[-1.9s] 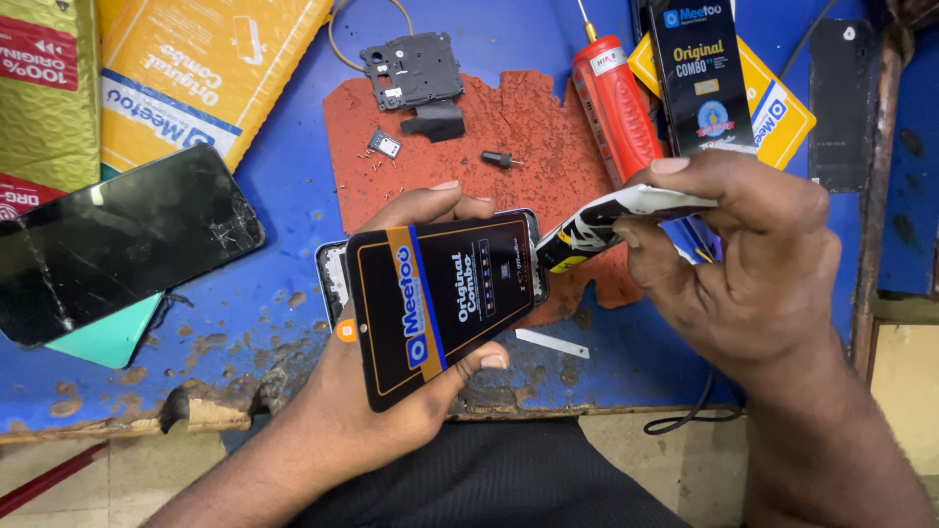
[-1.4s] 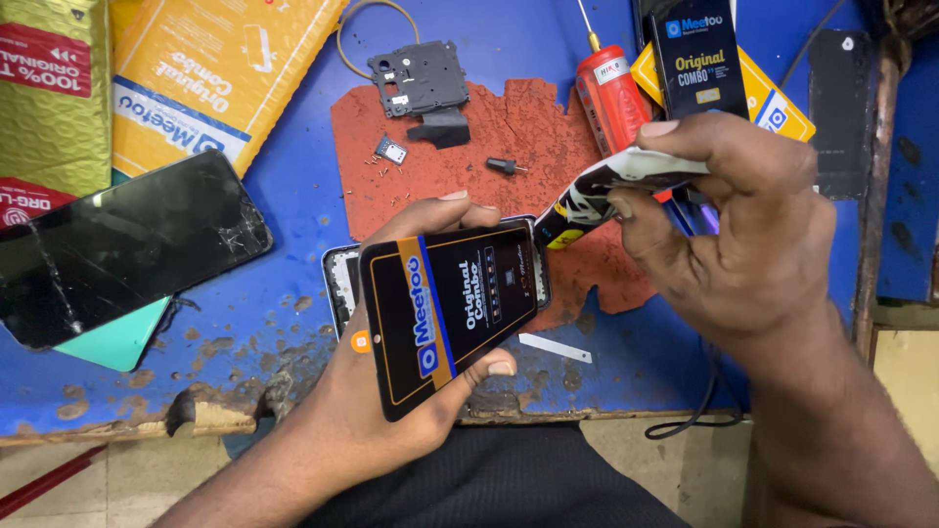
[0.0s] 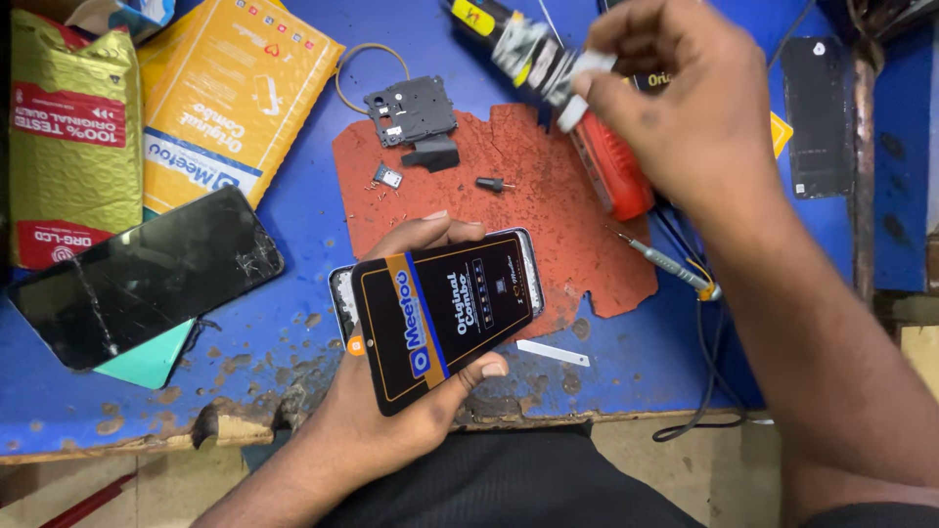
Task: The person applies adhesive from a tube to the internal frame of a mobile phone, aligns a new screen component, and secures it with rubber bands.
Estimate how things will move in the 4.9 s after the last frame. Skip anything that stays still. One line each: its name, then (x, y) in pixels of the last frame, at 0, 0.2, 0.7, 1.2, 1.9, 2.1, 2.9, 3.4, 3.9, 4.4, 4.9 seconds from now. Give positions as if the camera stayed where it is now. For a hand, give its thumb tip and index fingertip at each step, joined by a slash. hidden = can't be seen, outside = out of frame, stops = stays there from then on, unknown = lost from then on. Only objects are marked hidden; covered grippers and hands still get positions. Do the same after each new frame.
black and white adhesive tube: (525, 51) (512, 81) stops
right hand: (583, 75)/(596, 30) (582, 170)/(560, 139) (570, 303)/(537, 262) (596, 338)/(562, 303) (584, 314)/(548, 282) (588, 309)/(541, 279) (582, 272)/(535, 237) (571, 261)/(521, 224) (579, 280)/(524, 235) (597, 304)/(540, 260) (597, 331)/(542, 284)

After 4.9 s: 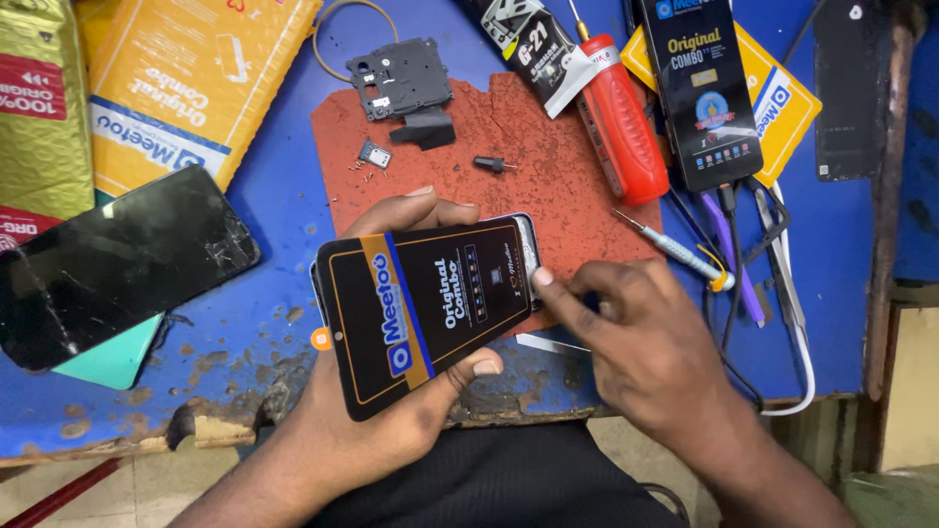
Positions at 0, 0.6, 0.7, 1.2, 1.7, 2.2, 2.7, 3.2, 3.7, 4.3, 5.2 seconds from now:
new phone screen with Meetoo film: (420, 308) (418, 308) (415, 309) (422, 310) (418, 308) (420, 309) (421, 308) (420, 306) (429, 311) (485, 322) (651, 280)
left hand: (503, 357)/(422, 202) (498, 356)/(419, 204) (499, 355)/(419, 202) (501, 355)/(423, 204) (500, 357)/(418, 206) (498, 356)/(417, 205) (496, 359)/(418, 208) (500, 359)/(422, 203) (510, 363)/(430, 206) (537, 377)/(478, 222) (464, 320)/(485, 234)
right hand: (603, 326)/(547, 277) (614, 320)/(551, 281) (610, 315)/(547, 278) (616, 289)/(554, 249) (657, 301)/(617, 229) (651, 328)/(613, 273) (652, 347)/(618, 289) (689, 311)/(672, 285) (658, 303)/(663, 322) (526, 354)/(519, 201) (564, 323)/(570, 205)

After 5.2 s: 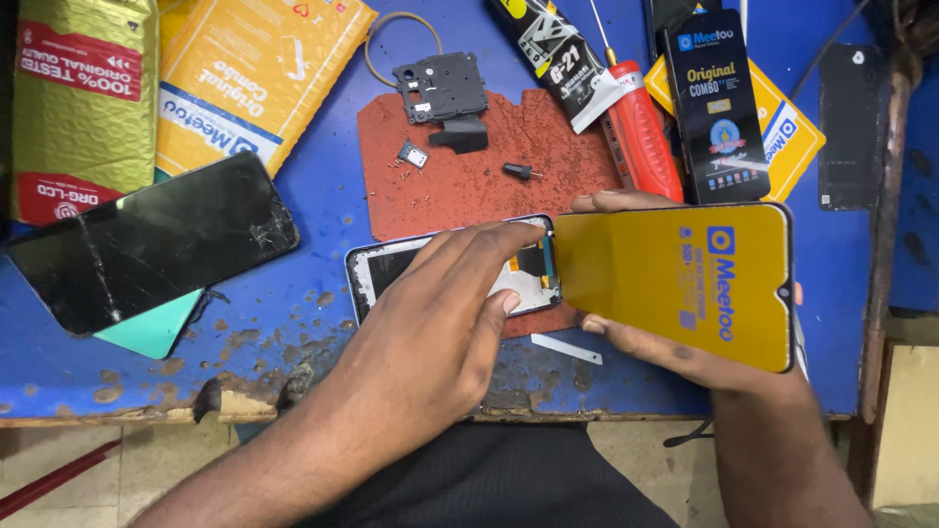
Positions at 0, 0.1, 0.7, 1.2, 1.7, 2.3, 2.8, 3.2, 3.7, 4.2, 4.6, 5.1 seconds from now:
new phone screen with Meetoo film: (675, 282) (665, 280) (588, 292) (491, 290) (469, 285) (459, 280) (463, 279) (463, 281) (464, 281) (492, 308) (494, 316) (498, 329)
lavender phone body: (452, 279) (452, 279) (452, 279) (452, 279) (452, 279) (452, 279) (452, 279) (452, 279) (464, 279) (491, 292) (498, 302) (500, 321)
left hand: (500, 306)/(527, 226) (501, 301)/(531, 224) (554, 360)/(537, 206) (485, 374)/(433, 212) (430, 363)/(396, 227) (413, 344)/(392, 226) (416, 345)/(406, 220) (418, 347)/(391, 211) (401, 314)/(346, 189) (419, 323)/(382, 253) (435, 301)/(431, 264) (462, 297)/(462, 260)
right hand: (589, 319)/(602, 208) (591, 318)/(601, 207) (576, 326)/(579, 203) (557, 330)/(558, 183) (553, 320)/(552, 182) (550, 317)/(544, 191) (559, 317)/(534, 263) (550, 317)/(533, 265) (547, 302)/(539, 253) (544, 307)/(544, 263) (554, 350)/(576, 300) (544, 367)/(576, 284)

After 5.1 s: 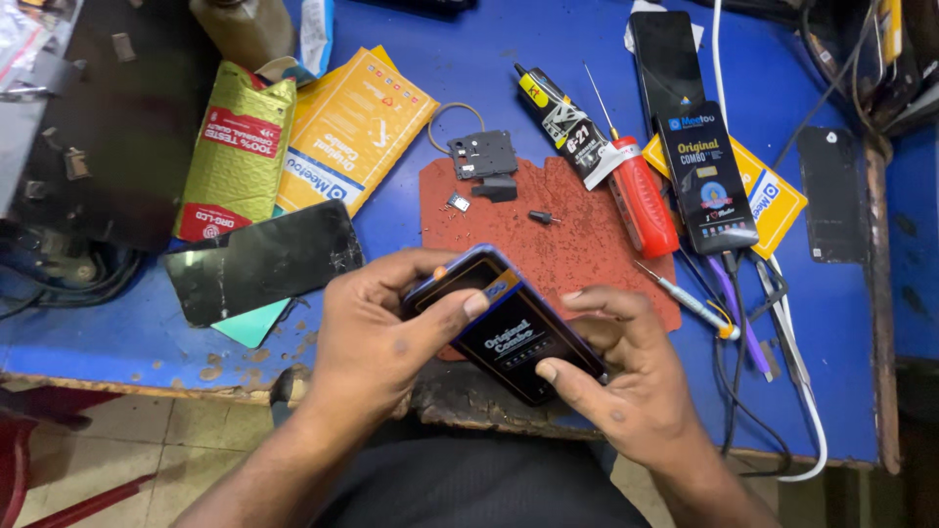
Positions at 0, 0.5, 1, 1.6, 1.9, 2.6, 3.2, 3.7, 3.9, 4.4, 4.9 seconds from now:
new phone screen with Meetoo film: (506, 331) (515, 303) (517, 310) (515, 307) (503, 321) (530, 309) (450, 313) (350, 304) (330, 304) (401, 304) (443, 334)
lavender phone body: (508, 326) (515, 302) (517, 309) (515, 305) (503, 316) (534, 299) (449, 305) (351, 301) (331, 301) (402, 301) (445, 328)
yellow rubber band: (456, 129) (456, 129) (456, 129) (456, 129) (456, 129) (456, 129) (456, 129) (473, 121) (444, 47) (545, 226) (501, 291)
left hand: (476, 298)/(477, 274) (504, 273)/(511, 232) (510, 275)/(518, 240) (497, 276)/(503, 225) (492, 288)/(497, 240) (464, 293)/(465, 250) (460, 336)/(473, 250) (359, 289)/(380, 265) (338, 291)/(356, 256) (415, 295)/(427, 238) (453, 335)/(445, 294)
right hand: (548, 371)/(569, 298) (541, 352)/(569, 284) (541, 357)/(543, 307) (546, 355)/(550, 310) (546, 358)/(550, 310) (588, 329)/(600, 296) (486, 256)/(467, 207) (460, 93)/(462, 82) (463, 43)/(471, 32) (531, 226)/(514, 234) (497, 315)/(487, 281)

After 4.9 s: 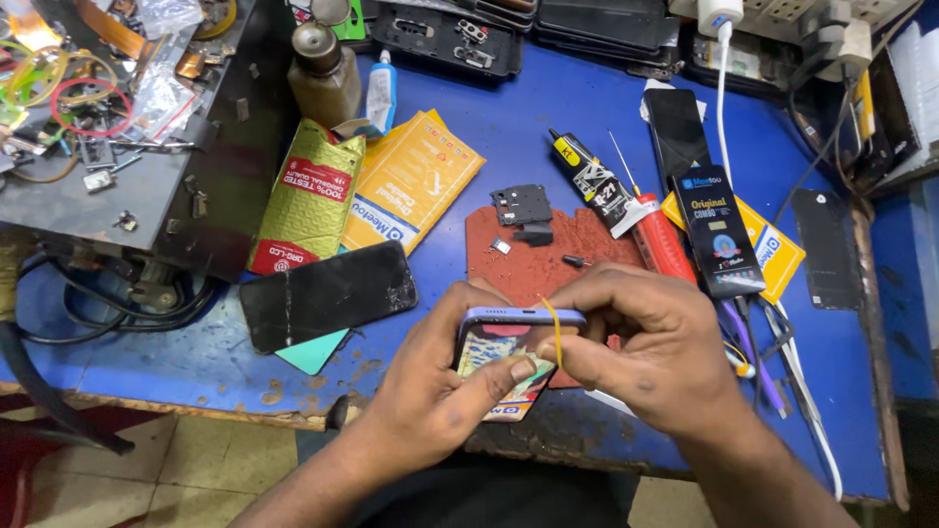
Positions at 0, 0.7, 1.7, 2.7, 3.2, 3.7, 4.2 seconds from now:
new phone screen with Meetoo film: (511, 364) (521, 378) (436, 252) (553, 337) (515, 335) (480, 334) (447, 333)
lavender phone body: (512, 358) (524, 369) (436, 251) (558, 328) (501, 328) (484, 345) (443, 331)
yellow rubber band: (553, 329) (561, 340) (522, 349) (579, 311) (546, 319) (487, 307) (484, 332)
left hand: (523, 364)/(514, 327) (524, 358)/(519, 333) (382, 184)/(385, 168) (580, 370)/(520, 264) (509, 370)/(527, 235) (480, 360)/(525, 226) (445, 278)/(464, 225)
right hand: (557, 348)/(548, 318) (558, 375)/(556, 304) (555, 387)/(560, 411) (582, 335)/(582, 282) (595, 361)/(610, 306) (525, 362)/(521, 325) (525, 369)/(520, 309)

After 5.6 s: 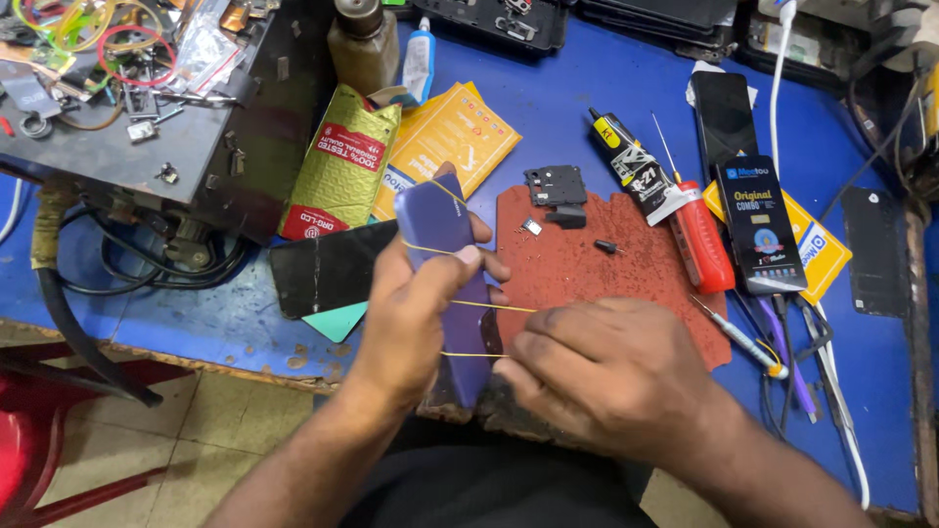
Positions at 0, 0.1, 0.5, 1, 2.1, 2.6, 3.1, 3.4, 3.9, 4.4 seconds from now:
new phone screen with Meetoo film: hidden hidden hidden hidden hidden hidden (517, 283) (488, 298) (316, 343) (255, 369)
lavender phone body: (448, 290) (436, 289) (449, 295) (458, 307) (460, 306) (488, 276) (517, 281) (487, 295) (313, 341) (252, 367)
yellow rubber band: (477, 308) (471, 303) (463, 307) (459, 317) (461, 333) (482, 267) (530, 266) (501, 283) (316, 309) (258, 333)
red rubber band: (136, 56) (136, 56) (136, 56) (136, 56) (136, 56) (136, 56) (136, 56) (136, 56) (136, 56) (107, 57)
left hand: (468, 254)/(482, 230) (451, 258)/(473, 230) (433, 258)/(464, 172) (422, 261)/(481, 177) (433, 278)/(470, 173) (520, 268)/(494, 212) (479, 257)/(475, 223) (451, 275)/(449, 225) (293, 304)/(317, 246) (235, 333)/(255, 269)
right hand: (504, 374)/(519, 351) (521, 365)/(543, 347) (540, 386)/(560, 369) (511, 405)/(532, 390) (552, 399)/(547, 349) (531, 352)/(548, 290) (554, 330)/(545, 285) (523, 325)/(516, 296) (275, 125)/(273, 98) (115, 47)/(127, 34)

